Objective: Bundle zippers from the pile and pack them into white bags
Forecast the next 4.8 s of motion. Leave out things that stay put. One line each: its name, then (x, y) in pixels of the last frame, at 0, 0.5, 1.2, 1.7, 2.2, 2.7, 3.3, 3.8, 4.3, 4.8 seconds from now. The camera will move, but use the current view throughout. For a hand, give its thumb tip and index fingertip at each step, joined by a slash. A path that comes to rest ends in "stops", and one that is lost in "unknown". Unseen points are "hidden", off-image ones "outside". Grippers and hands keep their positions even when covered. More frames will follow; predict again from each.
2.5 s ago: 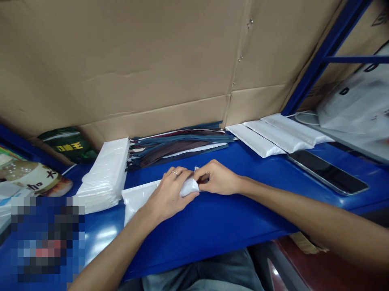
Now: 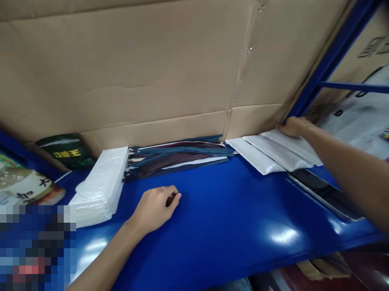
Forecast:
white padded bag: (285, 156) (302, 148) stops
brown zipper: hidden hidden (174, 161) (185, 168) (187, 165) (183, 157) (181, 177) (175, 176) (152, 190) (187, 196)
left hand: (179, 195)/(177, 200) (183, 205)/(183, 208) (136, 174)/(140, 170) (178, 194)/(183, 191) (178, 196)/(181, 200) (131, 175)/(132, 174) (182, 204)/(177, 204) (181, 202)/(180, 205) (145, 186)/(142, 193) (182, 198)/(183, 201)

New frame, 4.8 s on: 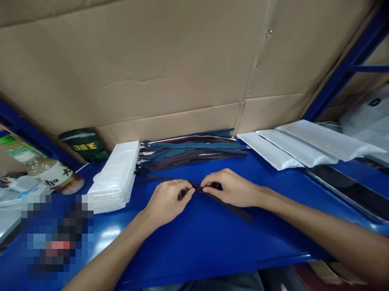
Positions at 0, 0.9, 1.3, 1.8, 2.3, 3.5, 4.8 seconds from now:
brown zipper: hidden hidden hidden hidden hidden (193, 159) (200, 168)
left hand: (192, 189)/(193, 192) (195, 187)/(198, 191) (188, 182)/(189, 175) (193, 191)/(192, 193) (153, 189)/(150, 195) (156, 168)/(158, 163) (199, 196)/(201, 183)
right hand: (203, 190)/(200, 192) (204, 188)/(203, 191) (207, 185)/(204, 187) (202, 192)/(202, 192) (243, 176)/(241, 175) (212, 194)/(203, 191) (203, 192)/(203, 192)

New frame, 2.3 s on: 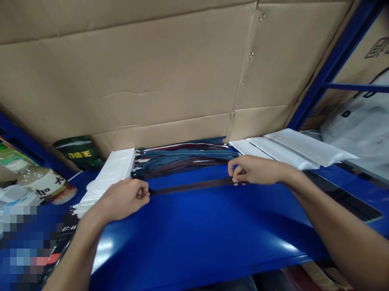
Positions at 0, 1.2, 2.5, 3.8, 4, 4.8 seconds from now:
brown zipper: hidden (189, 166) (192, 176) (184, 162) (188, 166) (184, 174)
left hand: (149, 197)/(146, 202) (152, 175)/(155, 170) (194, 202)/(196, 190) (135, 170)/(135, 167) (154, 174)/(154, 165) (191, 204)/(189, 204)
right hand: (235, 183)/(234, 182) (206, 200)/(198, 198) (198, 199)/(198, 199) (233, 157)/(234, 160) (221, 168)/(222, 170) (200, 204)/(193, 206)

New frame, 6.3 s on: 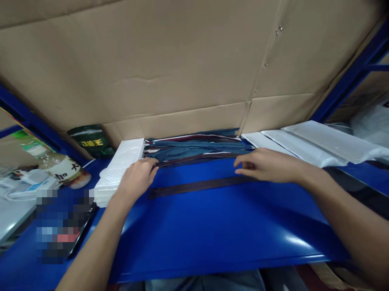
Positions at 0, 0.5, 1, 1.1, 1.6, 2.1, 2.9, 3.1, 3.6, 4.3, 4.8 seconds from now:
brown zipper: (201, 161) (202, 157) (217, 165) (217, 165) (211, 166) (201, 146) (189, 166) (188, 166) (190, 165) (213, 179) (212, 185)
left hand: (157, 167)/(158, 164) (159, 163)/(160, 163) (205, 184)/(207, 182) (206, 187)/(207, 183) (190, 181)/(195, 179) (146, 160)/(149, 156) (198, 188)/(197, 188) (200, 189)/(198, 189) (197, 187)/(197, 189) (147, 192)/(142, 202) (161, 201)/(154, 197)
right hand: (240, 172)/(241, 173) (227, 178)/(228, 183) (208, 193)/(206, 188) (208, 190)/(207, 190) (219, 168)/(219, 172) (263, 136)/(260, 139) (209, 190)/(202, 190) stops

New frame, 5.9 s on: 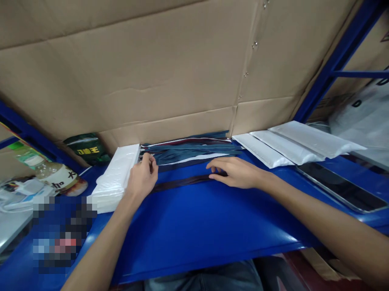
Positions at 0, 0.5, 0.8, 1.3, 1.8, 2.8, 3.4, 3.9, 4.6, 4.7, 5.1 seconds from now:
teal zipper: (191, 162) (191, 162) (193, 162) (200, 160) (195, 166) (197, 172) (203, 176) stops
left hand: (156, 163)/(156, 161) (195, 183)/(197, 182) (193, 187)/(197, 189) (171, 172)/(172, 171) (155, 166)/(151, 159) (173, 174)/(173, 177) (149, 187)/(143, 193) (145, 174)/(149, 170) (187, 178)/(189, 176) (194, 183)/(195, 182) (195, 184)/(193, 187)
right hand: (212, 176)/(207, 171) (197, 185)/(197, 187) (203, 185)/(204, 188) (232, 147)/(230, 149) (237, 153)/(237, 155) (224, 173)/(220, 174) (264, 163)/(262, 164) (242, 151)/(251, 152) (201, 187)/(199, 184) (197, 190)/(198, 188) (203, 181)/(203, 186)

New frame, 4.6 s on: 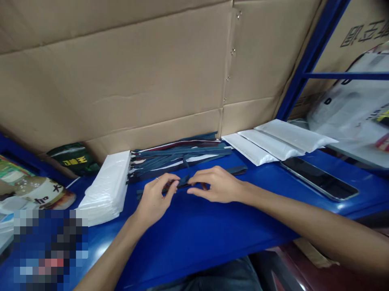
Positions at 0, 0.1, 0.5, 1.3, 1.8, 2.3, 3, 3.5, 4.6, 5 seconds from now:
teal zipper: (185, 163) (183, 165) (185, 164) (181, 166) (184, 169) (183, 182) (190, 180) stops
left hand: (177, 183)/(179, 181) (184, 188)/(186, 187) (185, 188)/(184, 191) (148, 171)/(143, 164) (185, 194)/(183, 195) (168, 185)/(166, 192) (139, 192)/(133, 202) (139, 178)/(138, 179) (142, 177)/(143, 179) (162, 176)/(162, 175)
right hand: (190, 192)/(189, 188) (187, 195)/(189, 192) (193, 185)/(194, 190) (211, 162)/(211, 163) (195, 193)/(191, 196) (204, 178)/(194, 180) (242, 167)/(242, 164) (235, 166)/(233, 162) (232, 170)/(229, 167) (210, 171)/(207, 168)

